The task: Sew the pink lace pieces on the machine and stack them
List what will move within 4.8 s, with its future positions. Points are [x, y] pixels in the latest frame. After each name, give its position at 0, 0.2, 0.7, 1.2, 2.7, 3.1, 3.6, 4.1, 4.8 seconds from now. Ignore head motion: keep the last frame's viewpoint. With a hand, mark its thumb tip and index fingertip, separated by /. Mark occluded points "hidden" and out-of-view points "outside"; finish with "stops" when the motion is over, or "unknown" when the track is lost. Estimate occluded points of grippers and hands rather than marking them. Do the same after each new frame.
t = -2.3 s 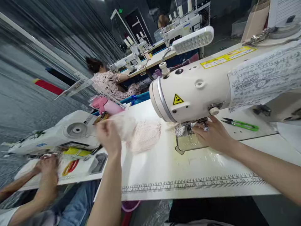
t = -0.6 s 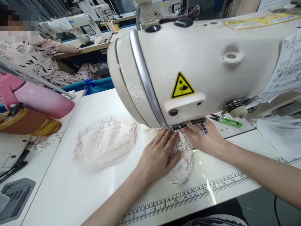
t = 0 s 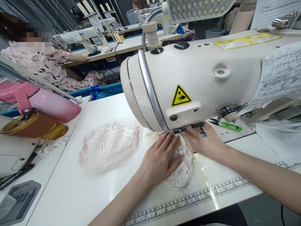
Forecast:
pale pink lace piece: [182, 164] [182, 164] [182, 162] [176, 150] [171, 144] stops
left hand: [181, 158]/[179, 137] [181, 157]/[179, 136] [181, 157]/[185, 147] [175, 172]/[178, 171] [174, 154]/[179, 155] [177, 157]/[182, 151] [177, 156]/[183, 148] [168, 154]/[175, 149] [164, 154]/[174, 141]
right hand: [194, 136]/[181, 129] [194, 136]/[180, 129] [192, 136]/[185, 140] [194, 143]/[188, 147] [186, 153]/[184, 151] [186, 148]/[181, 148] [188, 141]/[184, 142] [181, 151]/[177, 153] [183, 144]/[178, 149]

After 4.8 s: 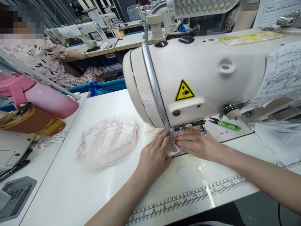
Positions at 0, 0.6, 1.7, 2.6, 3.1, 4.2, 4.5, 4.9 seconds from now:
pale pink lace piece: [171, 142] [173, 141] [170, 139] [169, 138] [170, 137] [169, 133] [169, 134] [165, 130]
left hand: [163, 152]/[173, 139] [174, 151]/[179, 137] [166, 148]/[174, 141] [170, 148]/[175, 134] [174, 148]/[177, 135] [169, 146]/[176, 136] [170, 146]/[176, 136] [170, 144]/[174, 135]
right hand: [183, 142]/[178, 147] [186, 136]/[182, 140] [182, 140]/[176, 141] [184, 139]/[178, 143] [186, 137]/[182, 138] [178, 141]/[176, 143] stops

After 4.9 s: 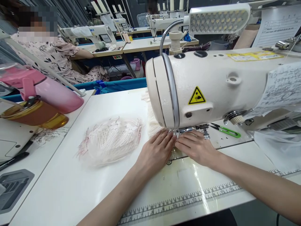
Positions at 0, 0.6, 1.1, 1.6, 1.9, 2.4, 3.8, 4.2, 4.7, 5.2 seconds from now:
pale pink lace piece: [167, 132] [161, 130] [160, 130] [161, 130] [159, 131] [158, 130] [166, 131] stops
pale pink lace piece: hidden hidden hidden hidden hidden hidden [117, 138] [119, 139] [179, 169] [181, 154]
left hand: [172, 146]/[176, 137] [173, 145]/[176, 135] [176, 145]/[178, 135] [178, 151]/[180, 137] [178, 149]/[178, 136] [177, 147]/[178, 135] [128, 145]/[128, 136] [135, 149]/[134, 141] [179, 172]/[183, 159] [179, 154]/[183, 140]
right hand: [182, 144]/[177, 144] [187, 138]/[181, 141] [186, 133]/[181, 138] [183, 142]/[182, 136] [181, 144]/[179, 137] [180, 142]/[179, 134] unknown

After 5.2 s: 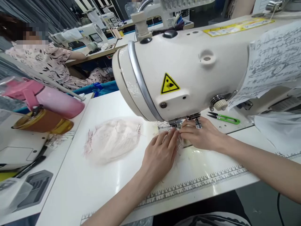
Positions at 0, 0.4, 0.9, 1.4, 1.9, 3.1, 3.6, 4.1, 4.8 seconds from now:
pale pink lace piece: [178, 146] [176, 140] [175, 140] [175, 139] [167, 141] [174, 138] [174, 138] [172, 137] [168, 131]
left hand: [176, 145]/[179, 132] [173, 139]/[175, 127] [173, 138]/[175, 127] [173, 138]/[176, 127] [165, 170]/[169, 158] [169, 143]/[177, 131] [173, 141]/[178, 130] [169, 143]/[176, 134] [166, 142]/[172, 131]

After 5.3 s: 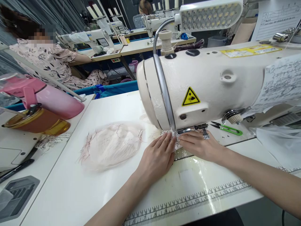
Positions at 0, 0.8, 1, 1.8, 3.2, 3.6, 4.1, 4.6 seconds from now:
pale pink lace piece: [172, 139] [175, 139] [175, 139] [174, 146] [174, 148] [174, 147] [175, 146] [178, 146]
right hand: [189, 141]/[181, 142] [192, 135]/[184, 138] [193, 134]/[184, 136] [183, 144]/[180, 145] [181, 156]/[179, 160] [181, 155]/[179, 158] [184, 148]/[184, 152] [185, 143]/[185, 143]

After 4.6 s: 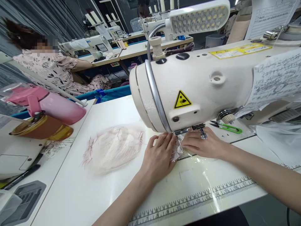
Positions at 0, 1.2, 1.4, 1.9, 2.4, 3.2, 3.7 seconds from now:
pale pink lace piece: [178, 147] [172, 138] [171, 137] [162, 135] [160, 134] [156, 133] [154, 133]
left hand: [174, 154]/[177, 135] [169, 146]/[174, 143] [169, 146]/[173, 142] [176, 150]/[179, 138] [176, 148]/[178, 135] [176, 148]/[177, 135] [176, 147]/[174, 135]
right hand: [184, 143]/[184, 143] [182, 143]/[176, 144] [181, 141]/[177, 142] [183, 135]/[177, 138] [185, 133]/[178, 135] [183, 140]/[179, 137] [182, 144]/[177, 136]

